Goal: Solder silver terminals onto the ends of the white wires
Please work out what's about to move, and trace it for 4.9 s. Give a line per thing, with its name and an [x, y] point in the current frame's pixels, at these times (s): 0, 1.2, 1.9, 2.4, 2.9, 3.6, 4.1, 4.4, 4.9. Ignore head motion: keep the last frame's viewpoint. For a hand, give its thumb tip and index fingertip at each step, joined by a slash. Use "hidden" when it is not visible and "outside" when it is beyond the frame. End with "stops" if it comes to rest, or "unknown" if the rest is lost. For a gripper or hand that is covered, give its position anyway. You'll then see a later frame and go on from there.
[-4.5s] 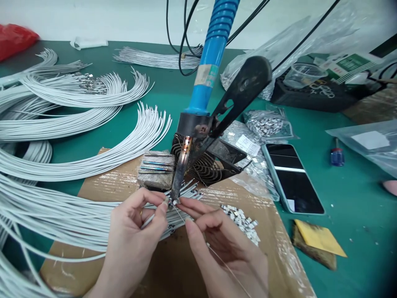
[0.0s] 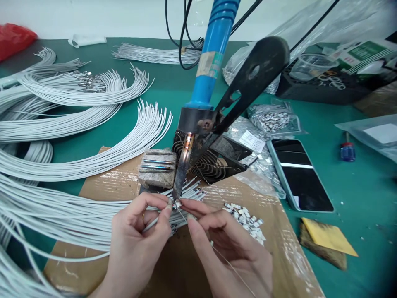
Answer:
left hand: [175, 210]/[171, 214] [171, 207]/[171, 213] [169, 202]/[171, 208] [167, 201]/[169, 209] [171, 203]/[172, 209] stops
right hand: [188, 214]/[192, 236] [190, 217]/[190, 234] [188, 215]/[189, 232] [187, 215]/[189, 232] [187, 215]/[189, 231] [186, 214]/[188, 230] stops

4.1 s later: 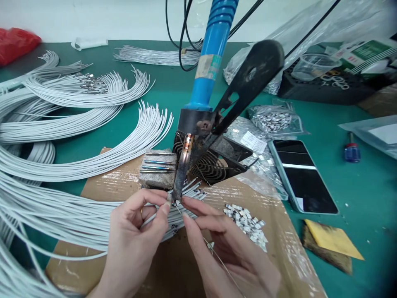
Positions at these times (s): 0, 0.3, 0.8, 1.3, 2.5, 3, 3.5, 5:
small bunch of white wires: [81, 259] [81, 260] [81, 260] [81, 261] [81, 260] [81, 260] [81, 260] [74, 286]
thin solder wire: [212, 250] [212, 250] [212, 250] [214, 252] [212, 251] [212, 251] [209, 254] [229, 288]
left hand: [172, 204]/[172, 209] [172, 204]/[172, 210] [171, 203]/[172, 211] [172, 205]/[171, 211] [168, 202]/[171, 211] [168, 202]/[170, 211] [170, 205]/[171, 211] [173, 238]/[168, 243]
right hand: [186, 214]/[188, 230] [186, 215]/[188, 231] [186, 215]/[187, 229] [186, 215]/[187, 231] [186, 215]/[185, 228] [188, 214]/[185, 227] [189, 213]/[185, 225] [186, 220]/[183, 239]

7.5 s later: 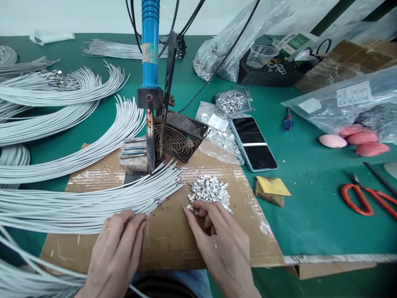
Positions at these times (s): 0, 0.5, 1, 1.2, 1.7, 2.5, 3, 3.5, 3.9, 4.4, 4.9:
small bunch of white wires: [69, 272] [65, 276] [69, 275] [63, 272] stops
thin solder wire: [218, 252] [223, 253] [208, 250] [207, 247] [200, 248] [202, 246] [201, 249] [194, 247] [211, 237] [202, 244] [200, 251]
silver terminal: [190, 208] [189, 213] [168, 227] [168, 228] [160, 235] [165, 246] [160, 236] [159, 231] [175, 231] [164, 234] [161, 230]
left hand: [138, 224]/[145, 214] [141, 230]/[148, 235] [168, 242]/[160, 259] [158, 225]/[153, 239] [161, 227]/[153, 245] [162, 234]/[151, 253] [166, 226]/[153, 243] [166, 227]/[154, 234] [161, 226]/[153, 232] stops
right hand: [190, 207]/[192, 206] [192, 213]/[190, 211] [171, 224]/[164, 224] [170, 223]/[165, 227] [160, 230]/[152, 229] [157, 242]/[156, 246] [157, 230]/[154, 240] [165, 230]/[153, 230] [174, 222]/[168, 224] [164, 230]/[158, 227] [174, 233]/[161, 231]

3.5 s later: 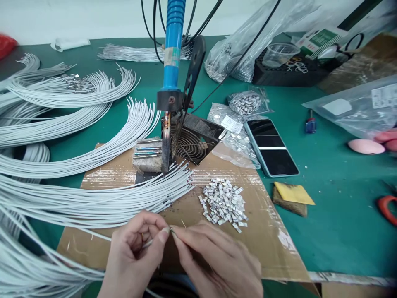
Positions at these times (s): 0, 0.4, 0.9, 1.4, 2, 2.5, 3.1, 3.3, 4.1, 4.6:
small bunch of white wires: [81, 267] [81, 266] [82, 266] [82, 267] [84, 267] [85, 266] [86, 266] [86, 266] [90, 228] [92, 226]
thin solder wire: [210, 252] [228, 243] [219, 249] [217, 256] [219, 254] [211, 268] [222, 247] [224, 248] [226, 240] [226, 240]
silver terminal: [172, 233] [189, 234] [178, 236] [175, 232] [176, 236] [173, 238] [179, 238] [180, 239] [179, 229] [179, 228]
left hand: [180, 229]/[167, 235] [175, 228]/[165, 234] [178, 229]/[165, 236] [174, 230]/[164, 236] [165, 226]/[165, 236] [182, 228]/[167, 238] [172, 232]/[170, 241] [175, 234]/[170, 243] [178, 231]/[172, 238] [178, 231]/[172, 238]
right hand: [178, 232]/[167, 231] [188, 225]/[181, 227] [177, 232]/[172, 228] [187, 236]/[176, 233] [177, 231]/[168, 227] [174, 238]/[167, 237] [175, 232]/[167, 238] [180, 233]/[170, 240] [182, 222]/[177, 222] [181, 224]/[177, 218]

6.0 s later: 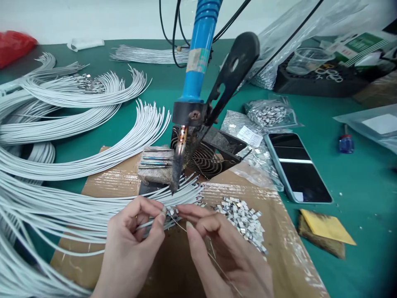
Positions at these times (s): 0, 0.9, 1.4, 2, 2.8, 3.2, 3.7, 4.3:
small bunch of white wires: [79, 252] [85, 242] [87, 240] [86, 238] stops
thin solder wire: [210, 255] [212, 243] stops
silver terminal: [173, 212] [174, 199] [175, 197] stops
left hand: [165, 217]/[162, 223] [164, 207]/[162, 213] [169, 206]/[166, 212] [169, 200]/[165, 204] [169, 196]/[167, 200] stops
right hand: [192, 222]/[193, 244] [188, 211]/[192, 233] [188, 209]/[192, 231] [189, 204]/[193, 225] stops

